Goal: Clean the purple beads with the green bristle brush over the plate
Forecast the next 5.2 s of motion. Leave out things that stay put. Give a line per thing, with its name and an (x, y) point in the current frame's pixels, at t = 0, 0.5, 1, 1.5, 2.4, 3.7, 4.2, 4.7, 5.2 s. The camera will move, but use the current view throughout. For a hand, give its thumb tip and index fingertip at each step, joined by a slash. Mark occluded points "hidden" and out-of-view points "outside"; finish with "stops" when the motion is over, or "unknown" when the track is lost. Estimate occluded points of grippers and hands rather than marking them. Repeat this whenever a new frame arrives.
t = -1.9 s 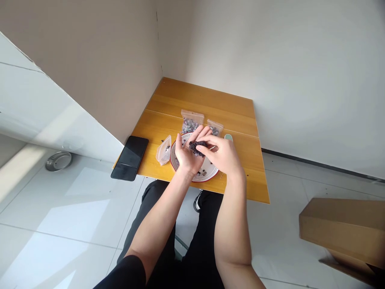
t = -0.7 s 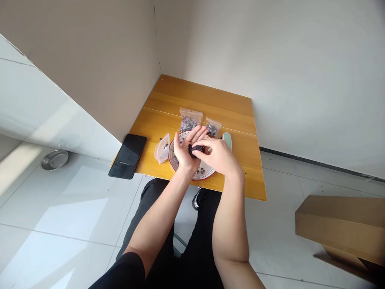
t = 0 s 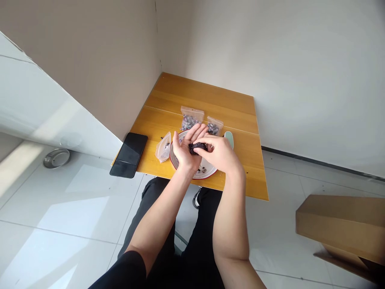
crumpled black cloth: (198, 148) (196, 146) (231, 131) (237, 150) (241, 152) stops
handful of purple beads: hidden hidden (193, 149) (196, 153) (143, 138) hidden hidden hidden hidden
left hand: (177, 131)/(199, 125) (177, 132)/(198, 125) (176, 132)/(197, 124) (184, 133)/(201, 128) (123, 109)/(145, 101) (165, 115)/(184, 113) (199, 133)/(209, 131) (191, 131)/(197, 126) (189, 131)/(195, 129)
right hand: (195, 148)/(191, 144) (193, 146)/(190, 141) (231, 129)/(230, 128) (244, 141)/(245, 141) (170, 148)/(165, 147) (191, 151)/(187, 140) (197, 171)/(197, 167) (195, 165)/(190, 167) (198, 164)/(195, 169)

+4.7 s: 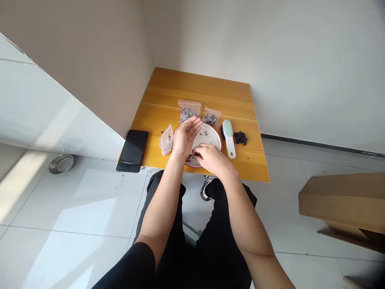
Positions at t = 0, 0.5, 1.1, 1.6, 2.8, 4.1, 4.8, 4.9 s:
green bristle brush: (228, 136) (228, 136) (228, 136) (228, 136) (228, 131) (198, 132) (200, 134) (198, 135)
left hand: (191, 122)/(196, 117) (188, 122)/(194, 120) (189, 123)/(194, 121) (196, 128)/(205, 131) (181, 121)/(200, 113) (180, 124)/(199, 116) (174, 124)/(196, 114) (175, 125)/(197, 115)
right hand: (197, 155)/(193, 158) (200, 153)/(197, 159) (202, 148)/(197, 144) (200, 138)/(197, 134) (225, 137)/(229, 130) (205, 141)/(198, 130) stops

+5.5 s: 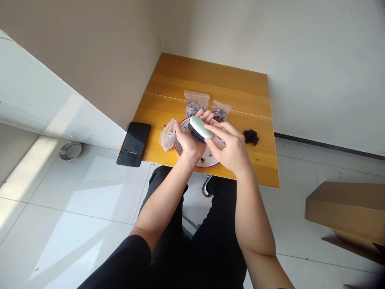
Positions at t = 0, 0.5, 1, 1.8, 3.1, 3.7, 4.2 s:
green bristle brush: (203, 132) (205, 134) (202, 134) (201, 133) (211, 133) (214, 139) (210, 139)
left hand: (176, 120)/(202, 110) (178, 119)/(204, 111) (179, 119)/(204, 111) (179, 119)/(205, 113) (186, 124)/(208, 116) (181, 124)/(204, 115) (182, 124)/(207, 115)
right hand: (209, 140)/(203, 127) (211, 141)/(205, 129) (210, 141)/(204, 130) (209, 143)/(203, 131) (215, 144)/(213, 132) (217, 148)/(214, 134) (215, 148)/(212, 134)

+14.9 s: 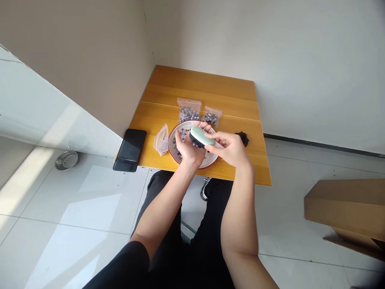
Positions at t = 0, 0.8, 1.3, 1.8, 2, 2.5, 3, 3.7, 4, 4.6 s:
green bristle brush: (203, 138) (203, 139) (204, 140) (199, 143) (201, 139) (202, 141) (233, 125) (229, 132) (231, 137) (231, 137)
left hand: (177, 129)/(199, 123) (176, 128)/(197, 122) (174, 128)/(195, 121) (174, 128)/(195, 121) (173, 127)/(194, 121) (172, 127)/(194, 120) (169, 126)/(190, 119) (173, 126)/(192, 119) (175, 125)/(192, 120) (178, 125)/(195, 123)
right hand: (205, 148)/(204, 138) (205, 149)/(204, 138) (205, 149)/(204, 137) (202, 151)/(200, 140) (202, 148)/(201, 137) (203, 150)/(202, 139) (231, 126)/(236, 119) (226, 134)/(241, 123) (244, 136)/(242, 135) (241, 138)/(239, 132)

